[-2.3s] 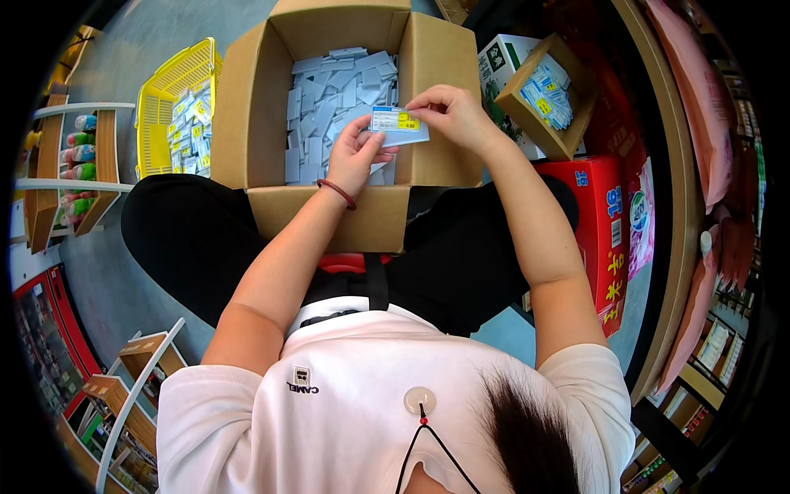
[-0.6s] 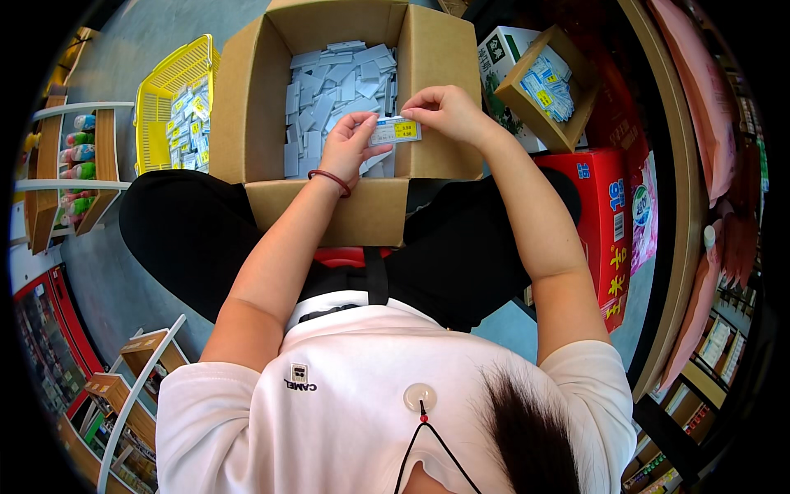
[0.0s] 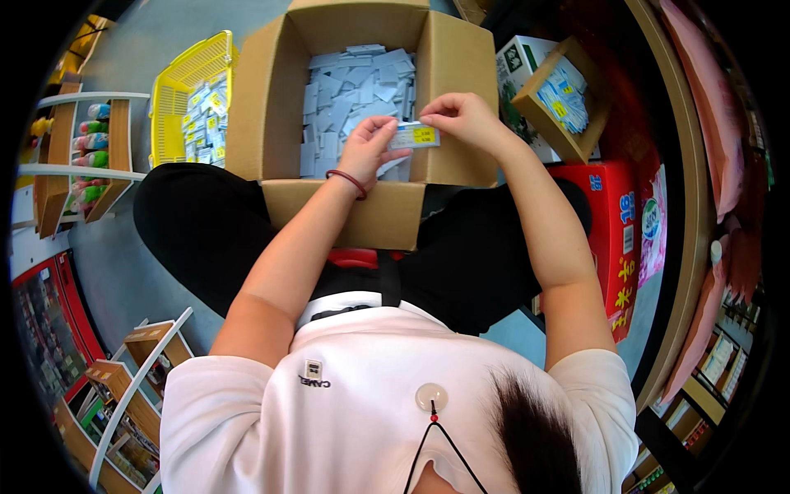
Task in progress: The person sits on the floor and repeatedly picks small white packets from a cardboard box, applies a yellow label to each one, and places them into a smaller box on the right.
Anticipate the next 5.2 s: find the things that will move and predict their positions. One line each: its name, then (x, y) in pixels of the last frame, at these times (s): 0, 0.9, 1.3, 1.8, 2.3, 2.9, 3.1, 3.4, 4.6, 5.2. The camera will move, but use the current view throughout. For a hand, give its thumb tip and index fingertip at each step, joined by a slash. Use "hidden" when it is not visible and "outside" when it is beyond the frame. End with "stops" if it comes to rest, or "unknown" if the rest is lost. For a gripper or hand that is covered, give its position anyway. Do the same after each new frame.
white plastic label holder: hidden hidden hidden hidden hidden (361, 95) (376, 101) (400, 122) (405, 127) (413, 127)
left hand: (392, 124)/(396, 122) (237, 76)/(246, 78) (355, 100)/(355, 103) (363, 96)/(356, 94) (392, 82)/(371, 81) (359, 102)/(353, 94) (370, 109)/(365, 99) (398, 137)/(390, 126) stops
right hand: (426, 121)/(426, 117) (422, 115)/(422, 108) (425, 122)/(424, 109) (438, 109)/(438, 93) (440, 106)/(439, 90) (431, 114)/(429, 99) (434, 113)/(433, 98) (465, 80)/(465, 71) (551, 104)/(561, 103) (573, 84)/(576, 89)

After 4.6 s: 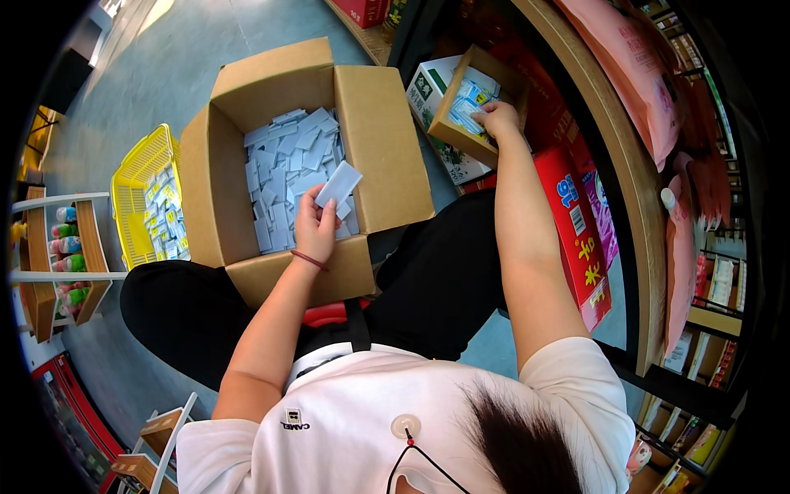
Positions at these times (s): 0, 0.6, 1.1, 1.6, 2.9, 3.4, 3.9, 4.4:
blue and yellow price label: hidden (488, 96) (345, 160) (343, 161) (338, 187) stops
left hand: (334, 202)/(327, 188) (333, 199)/(325, 185) (325, 197)/(319, 180) (324, 196)/(317, 179) (322, 193)/(323, 182) (316, 187)/(324, 185) stops
right hand: (472, 117)/(482, 112) (485, 91)/(490, 95) (356, 153)/(351, 149) (356, 154)/(355, 148) (353, 177)/(347, 173) (350, 180)/(341, 176) stops

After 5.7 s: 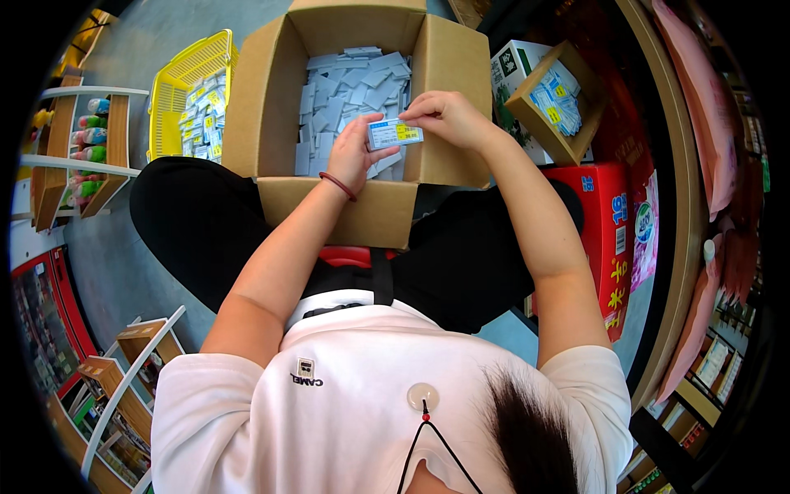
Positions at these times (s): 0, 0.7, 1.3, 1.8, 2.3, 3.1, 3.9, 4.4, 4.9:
white plastic label holder: (395, 133) (387, 120) hidden hidden hidden hidden hidden hidden hidden
white plastic label holder: hidden hidden hidden hidden hidden hidden (374, 96) (367, 111) (378, 118)
left hand: (364, 119)/(381, 117) (365, 117)/(370, 119) (242, 63)/(257, 68) (356, 102)/(358, 105) (346, 104)/(344, 108) (361, 60)/(362, 55) (371, 95)/(371, 93) (363, 107)/(363, 108) (372, 110)/(374, 109)
right hand: (414, 123)/(404, 117) (414, 112)/(410, 101) (412, 116)/(409, 104) (416, 120)/(413, 106) (419, 120)/(409, 108) (416, 122)/(407, 109) (412, 119)/(405, 106) (424, 119)/(418, 103) (420, 110)/(416, 95)

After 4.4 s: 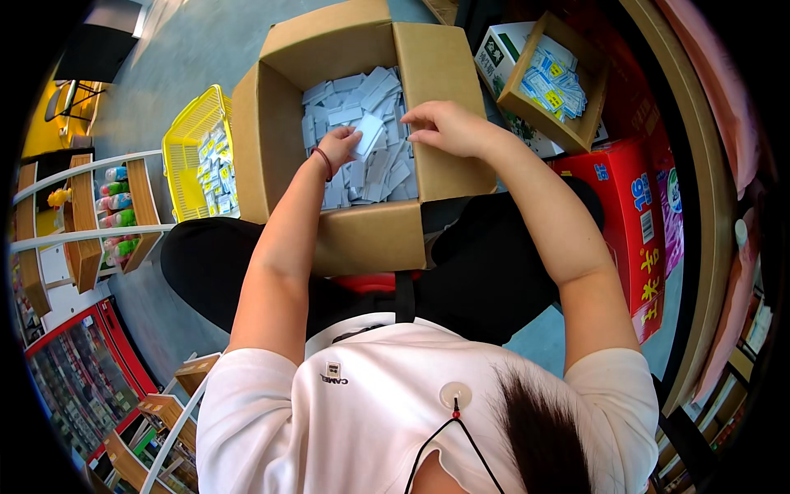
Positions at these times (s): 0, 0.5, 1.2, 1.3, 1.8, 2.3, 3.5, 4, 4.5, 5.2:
white plastic label holder: (367, 135) (375, 143) (377, 144) (380, 140) (393, 119) (392, 149) (403, 161) (404, 161) (400, 157) (395, 151)
blue and yellow price label: hidden hidden hidden hidden hidden hidden hidden hidden (565, 51) (408, 122)
left hand: (361, 133)/(363, 132) (366, 137)/(370, 135) (365, 148)/(369, 133) (363, 150)/(366, 132) (352, 138)/(348, 129) (377, 155)/(378, 145) (386, 162)/(387, 148) (386, 163)/(386, 148) (383, 159)/(384, 145) (378, 154)/(376, 141)
right hand: (414, 139)/(406, 122) (408, 131)/(402, 115) (394, 130)/(392, 122) (401, 122)/(399, 115) (407, 107)/(403, 101) (421, 105)/(421, 95) (551, 89)/(560, 82) (554, 82)/(563, 84) (561, 53)/(565, 59) (424, 119)/(422, 114)

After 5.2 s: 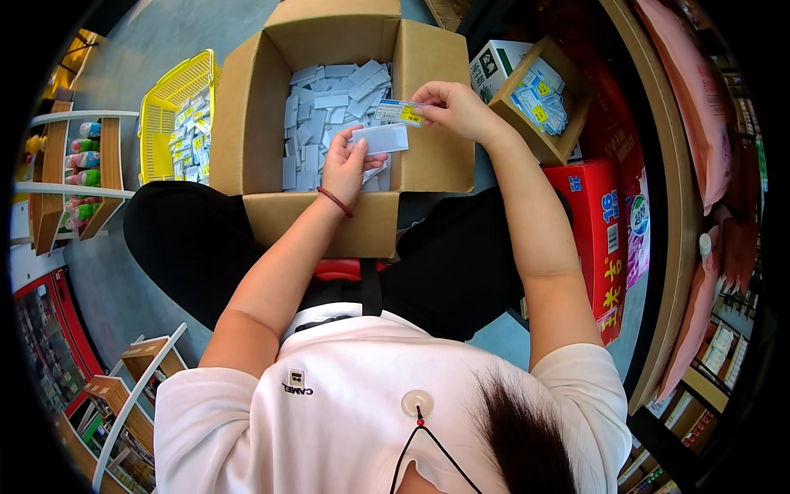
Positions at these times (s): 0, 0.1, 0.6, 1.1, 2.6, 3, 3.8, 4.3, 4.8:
white plastic label holder: (380, 140) (380, 138) (379, 138) (379, 139) (385, 147) (385, 147) (383, 144) (379, 141) (291, 99)
blue and yellow price label: (400, 112) (400, 112) (395, 114) (396, 118) (386, 143) (386, 144) (385, 142) (379, 140) (292, 97)
left hand: (363, 139)/(363, 128) (363, 139)/(363, 128) (363, 139)/(362, 127) (362, 138)/(362, 127) (363, 134)/(370, 135) (360, 132)/(368, 135) (356, 132)/(366, 133) (359, 135)/(366, 134) (273, 109)/(285, 105)
right hand: (417, 111)/(415, 107) (417, 112)/(416, 108) (413, 113)/(412, 109) (413, 117)/(409, 111) (390, 133)/(384, 127) (391, 134)/(384, 129) (389, 119)/(388, 118) (388, 123)/(390, 127) (387, 128)/(387, 117)

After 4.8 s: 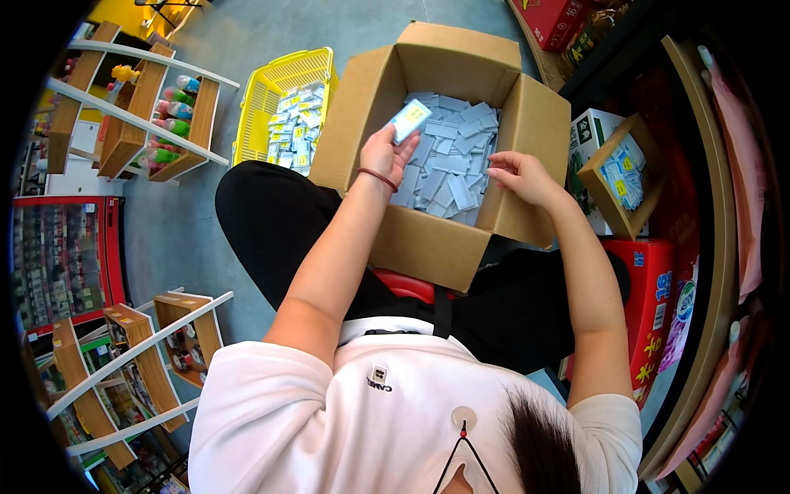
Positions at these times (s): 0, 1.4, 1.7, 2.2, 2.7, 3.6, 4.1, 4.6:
white plastic label holder: hidden hidden hidden hidden (448, 218) (468, 162) (476, 180) (472, 170)
left hand: (391, 124)/(401, 123) (455, 198)/(458, 170) (452, 205)/(457, 180) (444, 209)/(452, 195) (438, 218)/(446, 206) (460, 156)/(458, 158) (471, 182)/(472, 168) (466, 173)/(466, 159)
right hand: (492, 172)/(492, 161) (502, 180)/(502, 162) (498, 182)/(499, 161) (501, 181)/(503, 161) (508, 176)/(509, 156) (616, 177)/(628, 168) (612, 182)/(624, 177) (625, 147)/(629, 148)

